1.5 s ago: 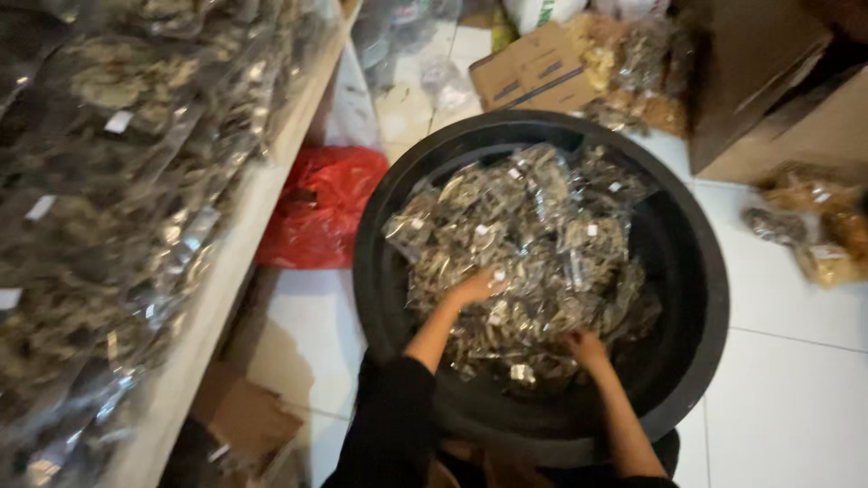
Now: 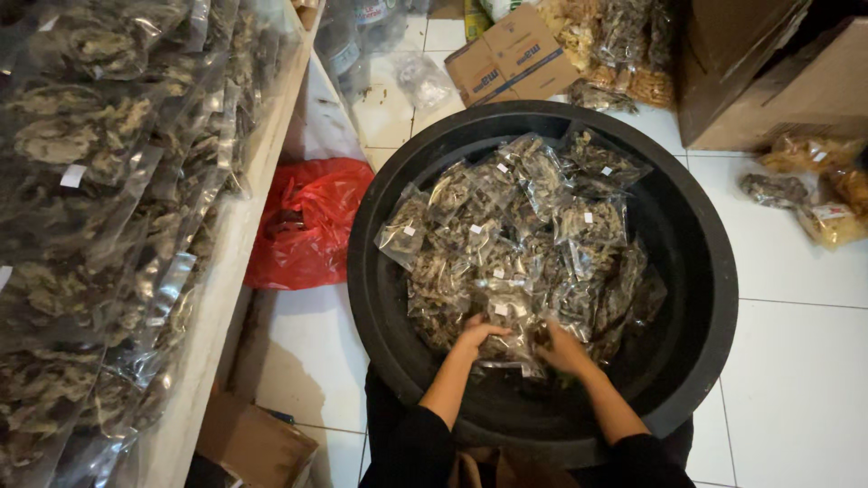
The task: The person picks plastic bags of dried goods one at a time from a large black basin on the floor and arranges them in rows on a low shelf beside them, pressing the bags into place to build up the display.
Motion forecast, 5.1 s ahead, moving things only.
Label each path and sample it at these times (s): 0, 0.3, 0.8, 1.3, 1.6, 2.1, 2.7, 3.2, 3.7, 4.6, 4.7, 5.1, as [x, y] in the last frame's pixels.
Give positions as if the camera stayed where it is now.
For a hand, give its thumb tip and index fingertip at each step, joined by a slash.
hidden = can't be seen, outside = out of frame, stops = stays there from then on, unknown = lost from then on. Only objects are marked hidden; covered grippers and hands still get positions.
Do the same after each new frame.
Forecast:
clear bag of dried goods: [506, 325] [509, 327] [500, 311] [521, 333] [518, 330] [519, 336] [520, 335] [522, 296] [496, 260] [375, 214] [341, 228] [169, 268]
clear bag of dried goods: hidden hidden [542, 340] [542, 356] [539, 355] [539, 357] [536, 355] [539, 319] [516, 306] [415, 233] [387, 226] [288, 201]
left hand: [515, 326]/[511, 311] [511, 304]/[507, 307] [494, 301]/[456, 287] [522, 311]/[500, 305] [521, 315]/[500, 303] [524, 312]/[493, 308] [524, 307]/[489, 307] [520, 308]/[501, 282] [496, 273]/[462, 248] [388, 312]/[384, 317] [331, 319]/[301, 349] [72, 387]/[58, 381]
right hand: [529, 349]/[536, 318] [541, 372]/[536, 353] [532, 337]/[546, 309] [543, 308]/[549, 301] [528, 323]/[544, 302] [536, 310]/[543, 315] [523, 321]/[554, 310] [544, 288]/[553, 271] [516, 287]/[533, 248] [448, 235]/[408, 232] [404, 228]/[373, 229] [348, 200]/[315, 206]

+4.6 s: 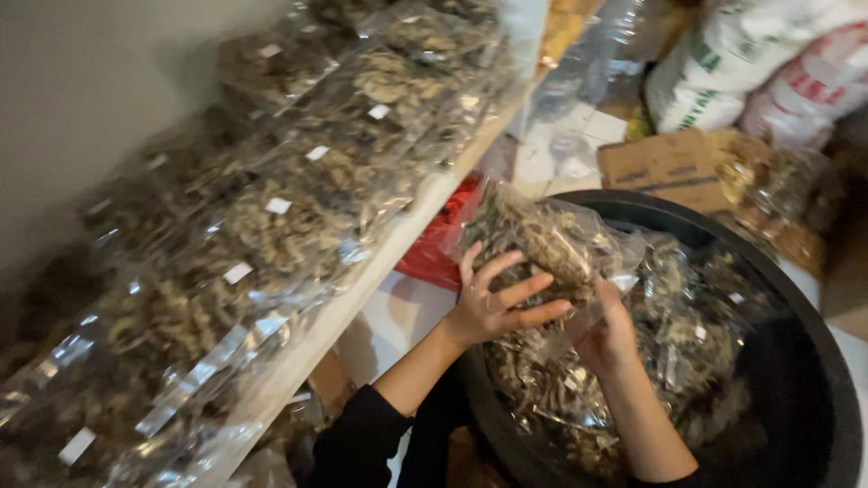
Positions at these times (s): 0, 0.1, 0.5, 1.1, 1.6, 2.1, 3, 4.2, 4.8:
large black basin: [658, 373] [658, 373] [658, 373] [658, 373] [658, 373] [658, 373] [658, 373] [642, 339] [622, 390]
clear bag of dried goods: [536, 241] [503, 240] [355, 211] [167, 322] [199, 256] [202, 241] [196, 264] [176, 254] [176, 254]
clear bag of dried goods: [586, 264] [559, 251] [499, 201] [341, 193] [279, 109] [196, 112] stops
left hand: [548, 310]/[561, 306] [507, 293]/[505, 296] [329, 253]/[316, 245] [73, 343]/outside [204, 243]/[131, 210] [200, 240]/[137, 210] [213, 255]/[177, 209] [511, 392]/[495, 387] [493, 410]/[483, 409]
right hand: [612, 278]/[570, 263] [581, 256]/[548, 247] [549, 218]/[519, 212] [415, 209]/[383, 218] [322, 112]/[293, 124] [243, 106]/[257, 98] [416, 269]/[397, 247] unknown

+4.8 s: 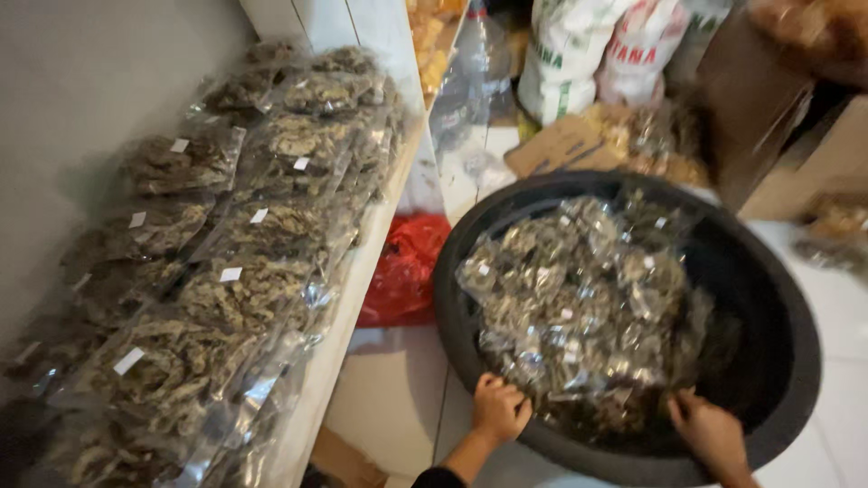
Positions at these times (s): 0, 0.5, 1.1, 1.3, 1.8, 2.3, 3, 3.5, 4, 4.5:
large black basin: [627, 328] [630, 313] [627, 327] [624, 348] [619, 460] outside outside stops
left hand: [529, 402]/[520, 407] [531, 397]/[520, 404] [533, 396]/[522, 400] [537, 405]/[525, 412] outside outside outside outside outside outside
right hand: [665, 397]/[677, 400] [662, 385]/[670, 383] [671, 381]/[687, 390] [663, 404]/[685, 412] outside outside outside outside outside outside/[555, 474]

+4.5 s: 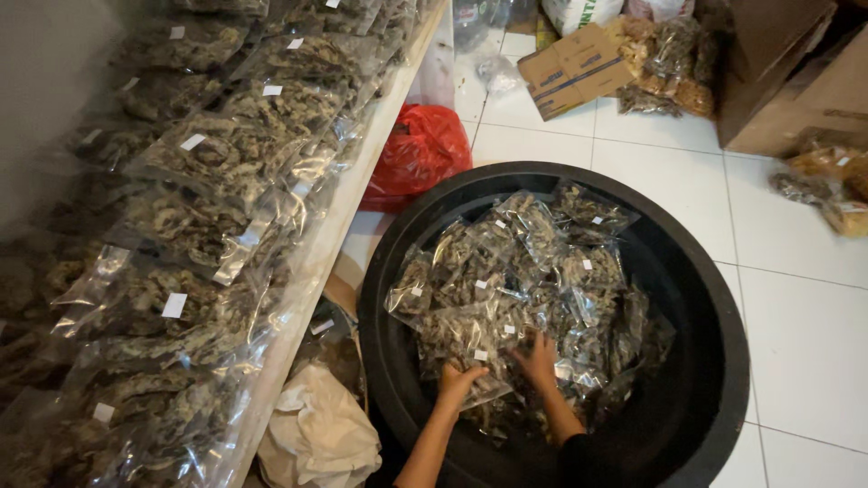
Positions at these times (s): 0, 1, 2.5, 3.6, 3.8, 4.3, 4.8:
clear bag of dried goods: [468, 347] [466, 343] [445, 285] [267, 327] [213, 314] [68, 233] [104, 183]
clear bag of dried goods: [522, 332] [526, 314] [497, 306] [152, 291] [164, 292] stops
left hand: [491, 363]/[485, 359] [493, 352]/[476, 332] [474, 343]/[436, 310] [245, 361]/[213, 339] [227, 367]/[215, 339] [159, 369]/[68, 336] [377, 347]/[364, 335]
right hand: [498, 336]/[526, 315] [514, 324]/[513, 312] [542, 327]/[534, 314] [13, 369]/[26, 354] [221, 443]/[109, 413] [146, 272]/[28, 282] [137, 217]/[52, 208]

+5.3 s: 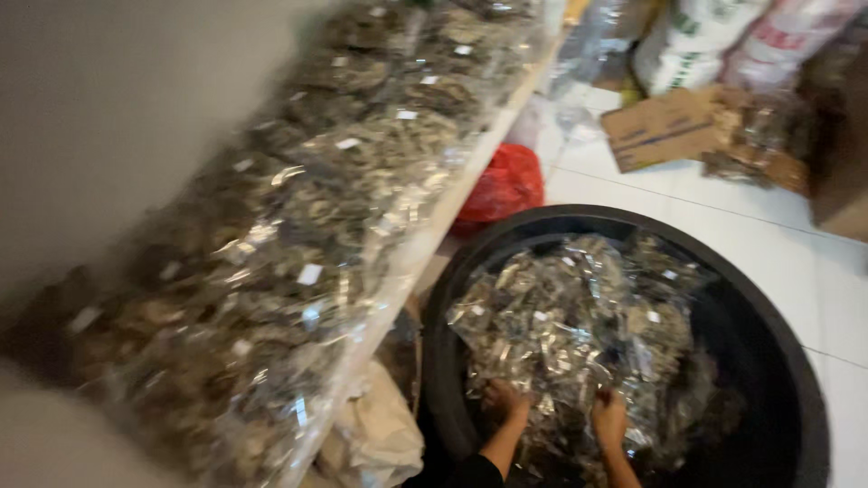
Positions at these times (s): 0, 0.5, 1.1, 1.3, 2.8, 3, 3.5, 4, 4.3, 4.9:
clear bag of dried goods: [499, 380] [500, 364] [505, 361] [506, 359] [488, 378] [479, 374] [470, 391] [513, 387] [442, 354] [405, 422]
clear bag of dried goods: hidden hidden hidden hidden hidden [524, 434] [528, 393] [543, 397] [501, 360] [189, 221]
left hand: [538, 388]/[496, 371] [514, 359]/[469, 361] [501, 349]/[501, 355] [518, 340]/[518, 342] [498, 373]/[500, 370] [484, 371]/[476, 359] [458, 361]/[469, 361] [511, 402]/[516, 374] [439, 379]/[446, 347] [378, 449]/[370, 372]
right hand: [593, 375]/[595, 370] [533, 445]/[551, 437] [558, 444]/[559, 432] [620, 434]/[618, 424] [523, 427]/[526, 417] [508, 405]/[504, 405] [515, 386]/[535, 377] [536, 394]/[548, 366] [548, 378]/[543, 354] [291, 283]/[272, 240]

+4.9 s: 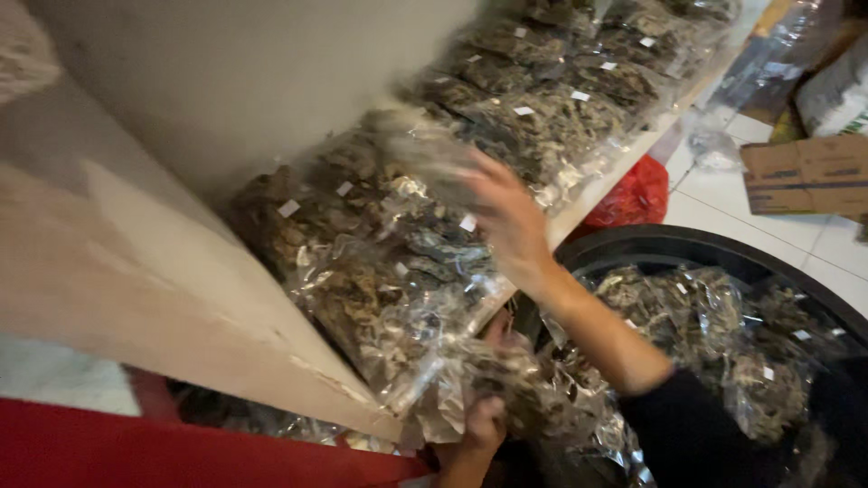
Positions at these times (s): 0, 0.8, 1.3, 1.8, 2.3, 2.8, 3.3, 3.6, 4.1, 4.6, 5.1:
clear bag of dried goods: [509, 386] [503, 340] [522, 209] [394, 128] [412, 128] stops
clear bag of dried goods: [423, 146] [265, 216] stops
clear bag of dried goods: hidden hidden hidden hidden [636, 376] [659, 410] [671, 370] [625, 345] [607, 354] [652, 373] [595, 323]
clear bag of dried goods: hidden hidden hidden hidden hidden hidden hidden [669, 418] [666, 420] [678, 451] [654, 391]
left hand: [495, 399]/[493, 330] [491, 357]/[473, 332] [561, 324]/[536, 285] [614, 417]/[607, 384] [643, 399]/[603, 364] [656, 430]/[632, 423] [631, 357]/[656, 376] [631, 355]/[633, 352] [623, 373]/[609, 363] [651, 398]/[655, 394] [606, 345]/[602, 332]
right hand: [475, 225]/[467, 183] [576, 239]/[539, 212] [548, 244]/[564, 203] [441, 154]/[385, 135] [681, 389]/[690, 383] [708, 418]/[703, 424] [724, 420]/[720, 428] [657, 397]/[654, 407] [682, 426]/[699, 389] [686, 440]/[687, 401] [675, 436]/[686, 413]

